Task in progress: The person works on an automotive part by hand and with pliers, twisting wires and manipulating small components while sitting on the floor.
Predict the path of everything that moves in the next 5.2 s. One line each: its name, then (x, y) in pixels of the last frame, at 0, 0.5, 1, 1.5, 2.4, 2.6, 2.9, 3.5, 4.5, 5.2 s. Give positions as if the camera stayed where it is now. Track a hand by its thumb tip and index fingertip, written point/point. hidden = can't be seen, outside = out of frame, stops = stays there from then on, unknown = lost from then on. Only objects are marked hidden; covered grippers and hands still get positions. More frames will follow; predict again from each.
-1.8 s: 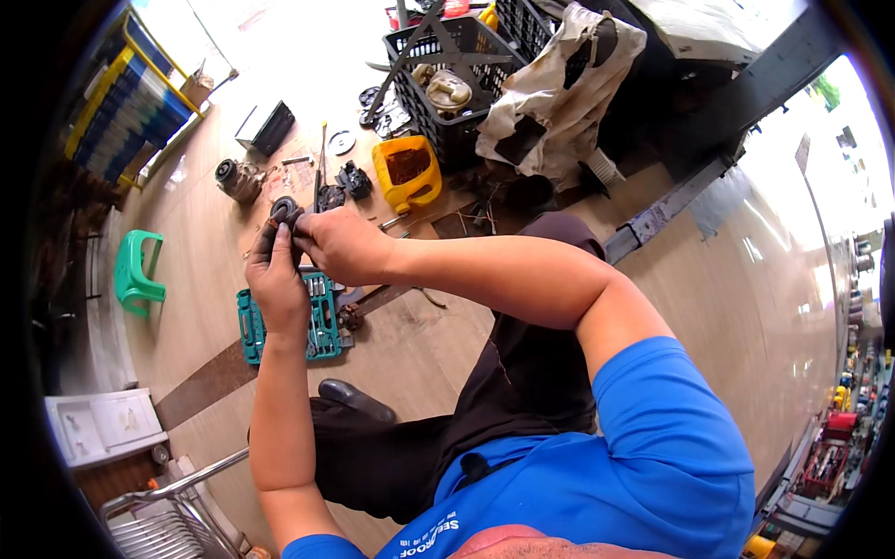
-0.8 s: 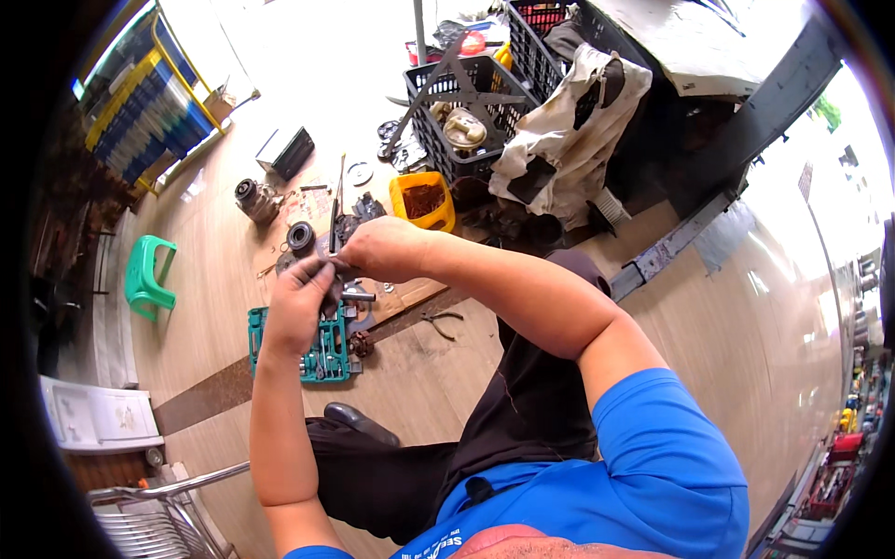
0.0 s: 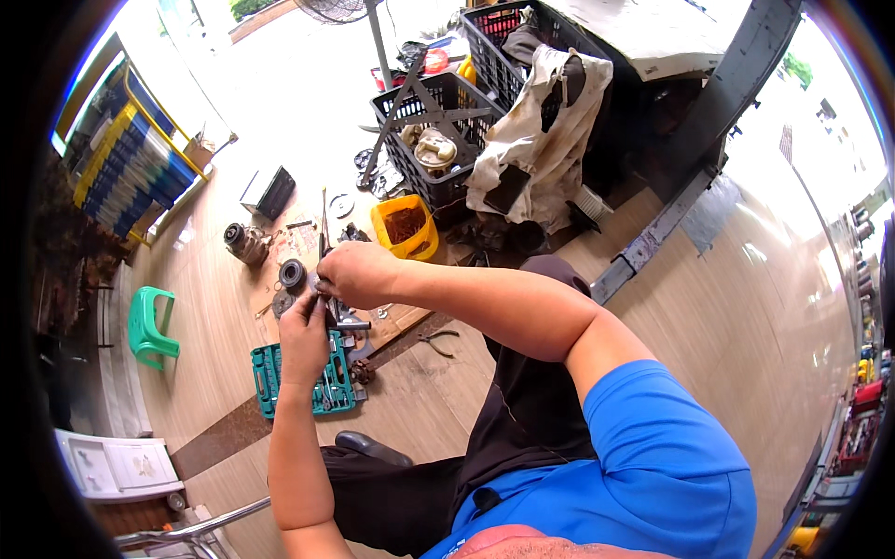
thin copper wire: (316, 289) (313, 287) (292, 303) (272, 305) (314, 300) (317, 299) (293, 294) (285, 313) (319, 296) (309, 283)
left hand: (321, 298)/(328, 295) (314, 294)/(323, 292) (284, 291)/(287, 276) (232, 291)/(244, 282) (308, 314)/(321, 312) (317, 309)/(327, 304) (282, 290)/(293, 281) (242, 290)/(253, 280) (321, 307)/(327, 303) (309, 297)/(309, 286)
right hand: (322, 288)/(337, 285) (319, 285)/(335, 282) (302, 312)/(304, 314) (322, 300)/(324, 298) (333, 283)/(336, 280) (328, 285)/(336, 281) (309, 306)/(319, 302) (306, 320)/(315, 314) (335, 278)/(339, 276) (327, 269)/(331, 266)

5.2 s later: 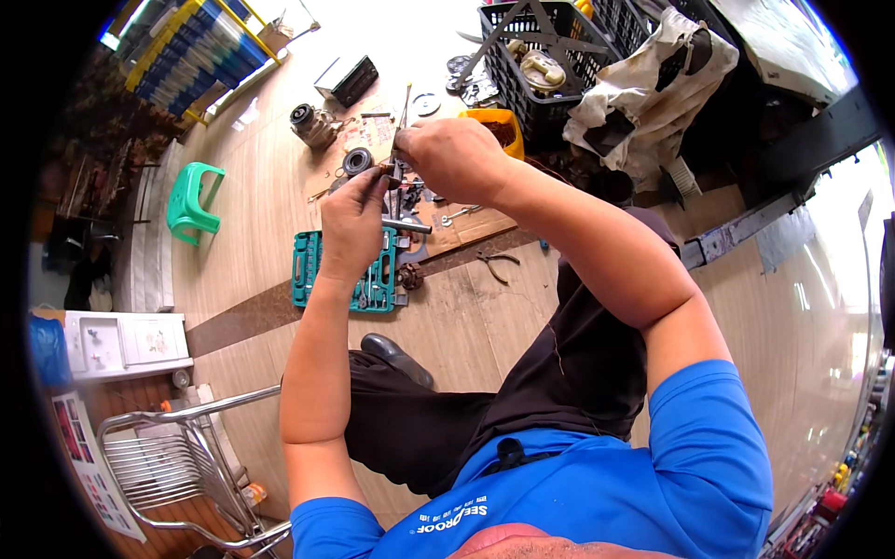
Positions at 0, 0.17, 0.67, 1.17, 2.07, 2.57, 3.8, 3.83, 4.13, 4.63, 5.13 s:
thin copper wire: (389, 166) (391, 169) (351, 174) (338, 171) (359, 163) (374, 172) (387, 174) (387, 173) (386, 173) (387, 166) (385, 174)
left hand: (385, 183)/(387, 171) (386, 183)/(389, 169) (336, 156)/(346, 142) (291, 158)/(312, 144) (340, 173)/(361, 163) (361, 180)/(373, 171) (394, 188)/(394, 172) (394, 189)/(394, 173) (397, 189)/(399, 176) (396, 182)/(396, 176) (388, 183)/(402, 184)
right hand: (415, 155)/(420, 153) (418, 155)/(418, 155) (392, 200)/(390, 200) (392, 196)/(387, 196) (386, 165)/(377, 158) (387, 175)/(382, 173) (387, 160)/(381, 163) (387, 161)/(382, 165) (387, 158)/(381, 164) (386, 155)/(383, 163) (380, 159)/(380, 170)

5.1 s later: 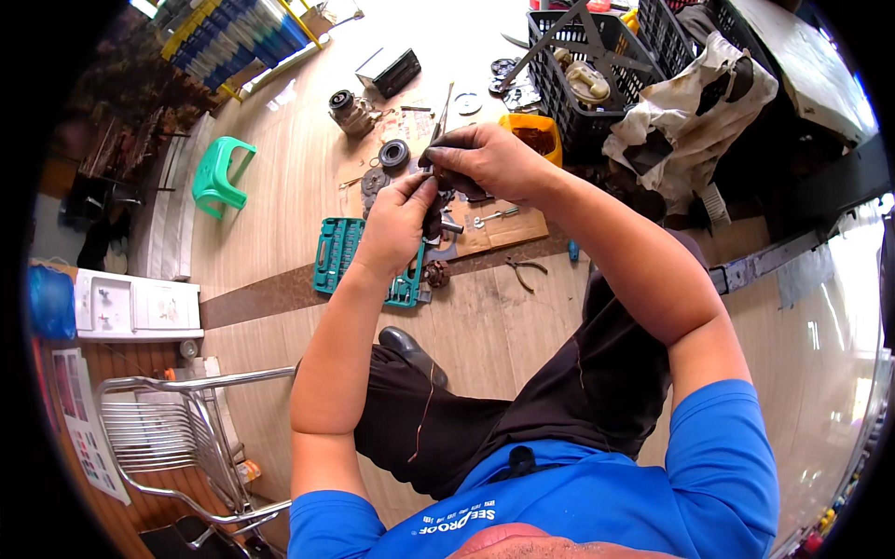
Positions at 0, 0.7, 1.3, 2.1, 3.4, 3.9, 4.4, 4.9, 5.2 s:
thin copper wire: (432, 168) (434, 167) (443, 164) (438, 173) (435, 170) (415, 170) (420, 182) (415, 185) (426, 190)
left hand: (434, 177)/(448, 181) (422, 178)/(445, 185) (447, 183)/(446, 189) (445, 192)/(447, 195) (436, 173)/(450, 182) (427, 188)/(433, 185) (402, 197)/(412, 183) (399, 201)/(400, 180) (405, 206)/(409, 195)
right hand: (430, 151)/(428, 164) (430, 136)/(427, 151) (434, 134)/(430, 145) (430, 144)/(428, 154) (428, 161)/(423, 160) (436, 156)/(437, 151) (450, 191)/(453, 189) (444, 184)/(452, 184) (456, 192)/(464, 186)

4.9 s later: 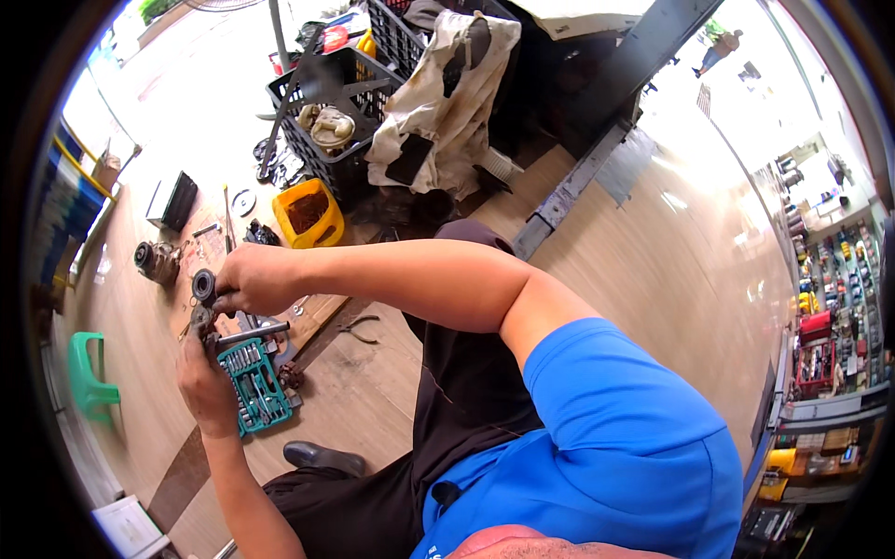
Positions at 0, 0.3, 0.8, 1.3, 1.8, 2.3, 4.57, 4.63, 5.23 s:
thin copper wire: (207, 324) (217, 323) (226, 317) (214, 282) (213, 319) (222, 332) (226, 309) (225, 309) (202, 311)
left hand: (206, 343)/(198, 324) (212, 346)/(209, 334) (215, 340)/(205, 319) (213, 320)/(214, 311) (190, 310)/(200, 298) (200, 310)/(213, 306) (229, 316)/(235, 307) (227, 316)/(234, 305) (201, 313)/(208, 303)
right hand: (221, 314)/(231, 307) (238, 312)/(242, 302) (247, 293)/(249, 294) (229, 284)/(240, 292) (224, 324)/(227, 336) (232, 328)/(241, 328) (232, 301)/(218, 288) (234, 300)/(219, 288) (223, 316)/(212, 304)

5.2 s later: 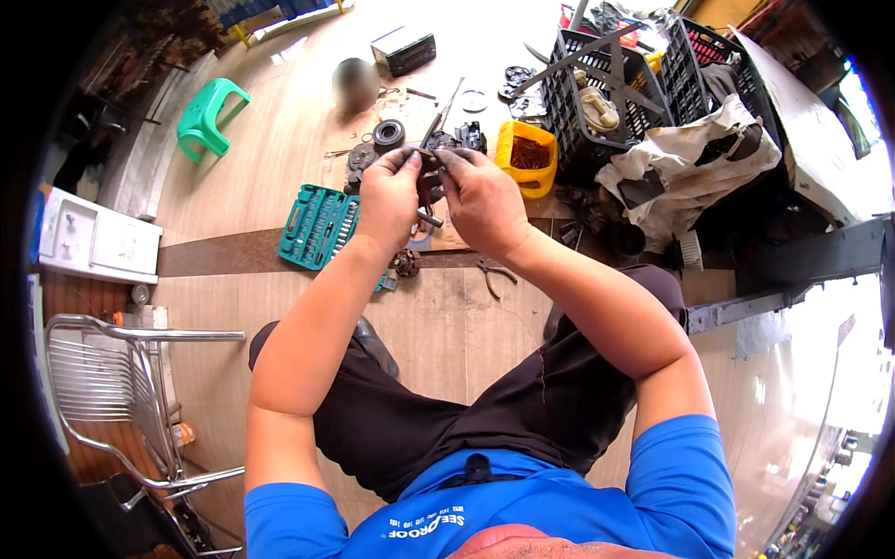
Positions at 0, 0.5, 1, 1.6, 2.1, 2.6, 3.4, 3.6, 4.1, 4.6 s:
thin copper wire: (424, 154) (419, 160) (411, 171) (432, 162) (442, 178) (441, 197) (439, 219) (439, 219) (440, 209) (433, 209)
left hand: (418, 154)/(430, 152) (408, 146)/(422, 145) (398, 138)/(419, 140) (411, 146)/(417, 131) (435, 185)/(440, 187) (435, 206)/(440, 206) (423, 222)/(431, 214) (422, 222)/(430, 216) (405, 210)/(409, 209) (426, 220)/(432, 215)
right hand: (445, 176)/(441, 158) (440, 199)/(426, 164) (424, 190)/(425, 190) (460, 175)/(462, 179) (471, 184)/(466, 181) (457, 202)/(464, 198) (452, 224)/(458, 225) (449, 225)/(457, 224) (460, 218)/(469, 209) (459, 220)/(463, 220)

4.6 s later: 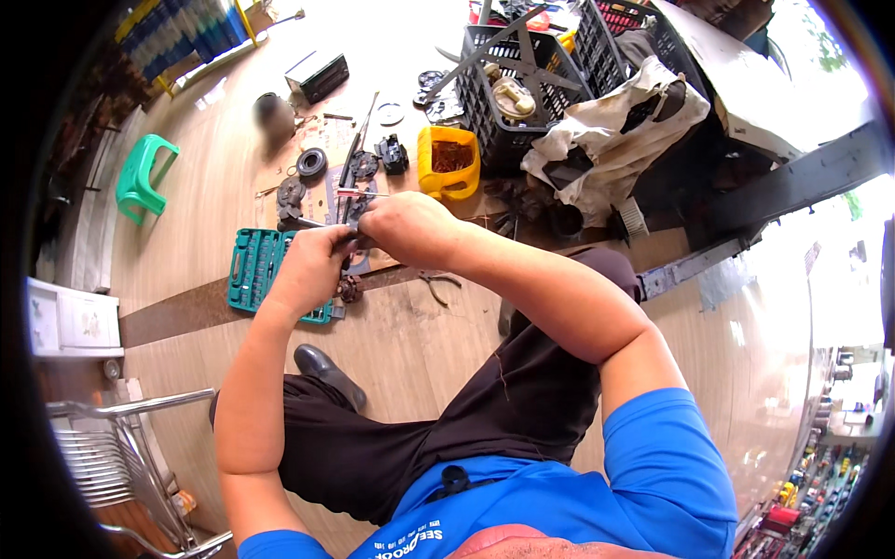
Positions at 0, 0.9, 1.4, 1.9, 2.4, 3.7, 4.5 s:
thin copper wire: (355, 233) (352, 208) (349, 204) (362, 204) (356, 203) (374, 234) (354, 210)
left hand: (351, 246)/(356, 239) (337, 227)/(337, 222) (333, 220)/(331, 214) (355, 223)/(363, 212) (353, 216)/(357, 208) (364, 246)/(371, 237) (346, 220)/(353, 206)
right hand: (383, 238)/(387, 237) (418, 175)/(410, 157) (480, 95)/(479, 97) (388, 202)/(381, 198) (385, 202)/(384, 200) (380, 218)/(377, 211) (358, 211)/(367, 216)

